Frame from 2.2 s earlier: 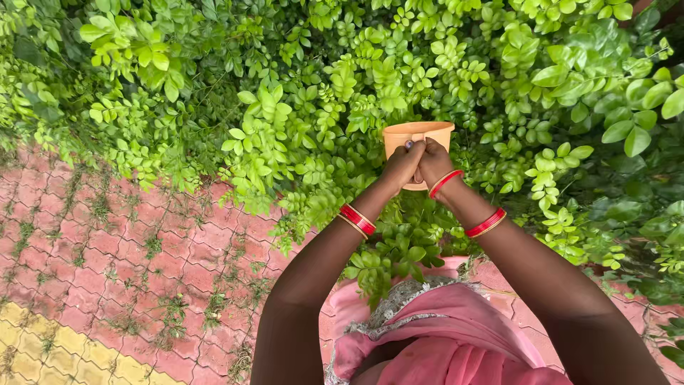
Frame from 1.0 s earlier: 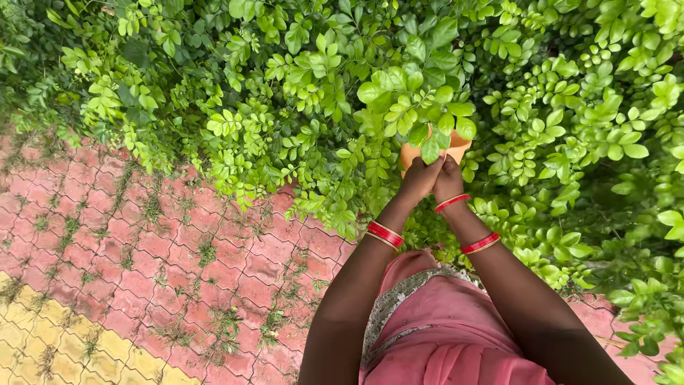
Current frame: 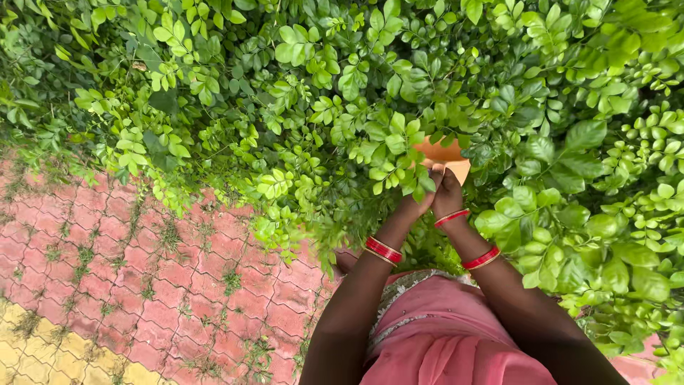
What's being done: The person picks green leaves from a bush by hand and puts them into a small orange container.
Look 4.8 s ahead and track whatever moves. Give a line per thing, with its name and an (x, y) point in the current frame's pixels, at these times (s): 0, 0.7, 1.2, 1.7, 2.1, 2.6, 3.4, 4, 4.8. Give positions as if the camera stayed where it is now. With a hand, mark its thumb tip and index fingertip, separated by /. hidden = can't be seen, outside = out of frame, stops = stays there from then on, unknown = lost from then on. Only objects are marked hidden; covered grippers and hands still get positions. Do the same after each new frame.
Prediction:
small orange plastic mug: (439, 163) (355, 155) (310, 154) (269, 132) (242, 118) (212, 107) (163, 106) (129, 108) (97, 106)
left hand: (438, 175)/(437, 180) (358, 163)/(351, 174) (313, 163)/(312, 172) (267, 139)/(270, 151) (237, 121)/(244, 136) (204, 112)/(217, 123) (166, 118)/(171, 110) (125, 121)/(141, 128) (93, 110)/(105, 117)
right hand: (434, 175)/(431, 172) (350, 166)/(349, 165) (305, 164)/(303, 164) (267, 143)/(265, 145) (241, 126)/(241, 128) (205, 119)/(205, 120) (164, 121)/(160, 117) (119, 125)/(120, 120) (98, 115)/(98, 113)

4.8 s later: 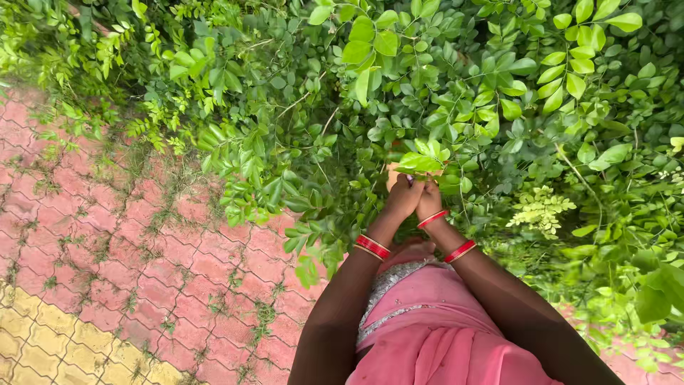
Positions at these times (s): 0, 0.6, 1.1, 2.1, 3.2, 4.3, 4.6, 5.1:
small orange plastic mug: (410, 171) (376, 161) (340, 148) (313, 142) (248, 119) (181, 86) (173, 89) (140, 87)
left hand: (419, 180)/(407, 182) (376, 175)/(368, 179) (340, 161)/(336, 169) (303, 133)/(311, 135) (248, 126)/(250, 138) (183, 83)/(198, 98) (170, 88)/(182, 105) (133, 91)/(146, 109)
right hand: (410, 183)/(406, 178) (368, 177)/(368, 175) (334, 162)/(332, 163) (297, 143)/(294, 144) (239, 129)/(238, 130) (182, 90)/(182, 91) (169, 94)/(172, 100) (133, 95)/(135, 100)

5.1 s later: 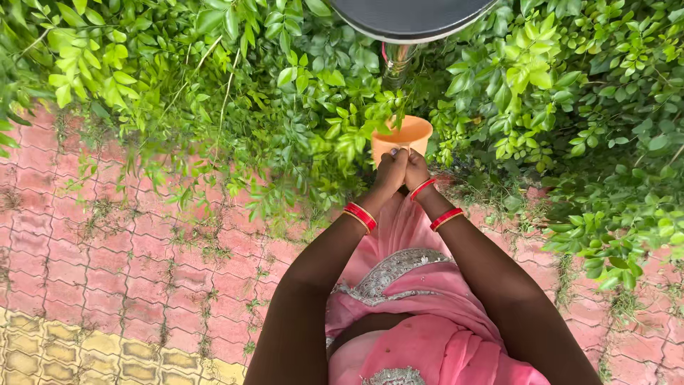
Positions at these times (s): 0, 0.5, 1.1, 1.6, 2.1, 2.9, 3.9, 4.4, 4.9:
small orange plastic mug: (401, 141) (359, 141) (318, 134) (277, 114) (261, 108) (230, 98) (166, 83) (135, 75) (122, 69)
left hand: (402, 149)/(398, 163) (376, 145)/(367, 157) (327, 134)/(329, 131) (284, 112)/(285, 98) (270, 117)/(282, 123) (240, 109)/(250, 104) (193, 110)/(203, 120) (137, 53)/(142, 77) (119, 50)/(131, 62)
right hand: (396, 152)/(393, 158) (362, 150)/(358, 154) (314, 140)/(310, 141) (278, 121)/(277, 112) (241, 121)/(245, 97) (218, 82)/(208, 76) (187, 106)/(187, 110) (126, 60)/(126, 69) (103, 57)/(103, 64)

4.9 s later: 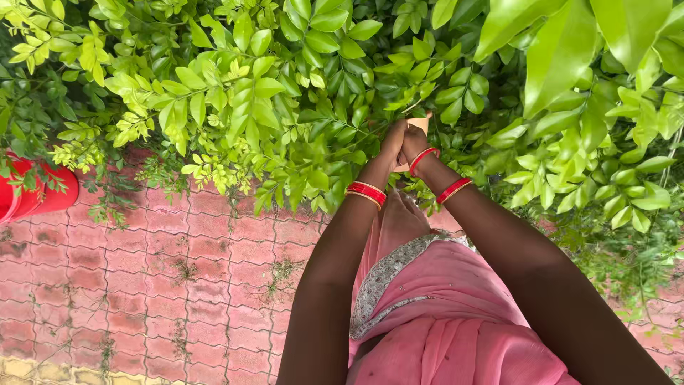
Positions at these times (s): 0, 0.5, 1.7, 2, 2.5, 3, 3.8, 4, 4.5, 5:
small orange plastic mug: (410, 137) (367, 136) (261, 126) (251, 128) (214, 114) hidden hidden hidden hidden (29, 110)
left hand: (404, 117)/(410, 127) (369, 122)/(374, 123) (280, 121)/(288, 127) (257, 125)/(262, 138) (212, 123)/(214, 132) (200, 126)/(204, 130) (136, 115)/(145, 114) (118, 112)/(127, 110) (81, 107)/(93, 107) (48, 105)/(54, 102)
right hand: (397, 128)/(393, 135) (357, 127)/(354, 135) (255, 141)/(267, 138) (240, 140)/(252, 139) (196, 123)/(196, 117) (187, 126)/(188, 123) (134, 120)/(136, 120) (106, 118)/(109, 117) (70, 115)/(69, 115) (31, 100)/(35, 98)

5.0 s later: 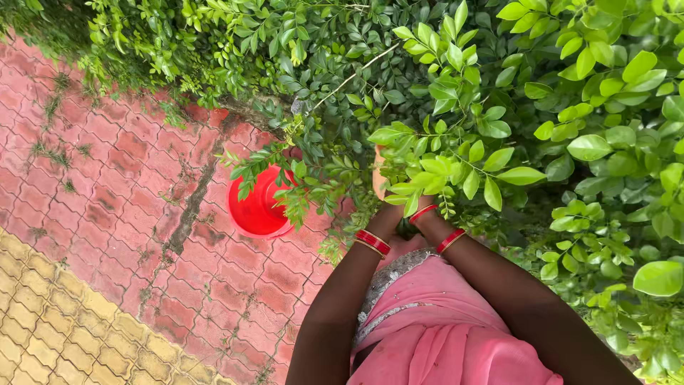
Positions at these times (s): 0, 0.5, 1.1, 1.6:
small orange plastic mug: (393, 171) (382, 155) (350, 120) (307, 136)
left hand: (425, 179)/(420, 171) (393, 157)/(380, 168) (354, 137)/(347, 142) (324, 168)/(321, 169)
right hand: (412, 168)/(406, 161) (390, 158)/(386, 159) (347, 137)/(346, 138) (312, 171)/(312, 168)

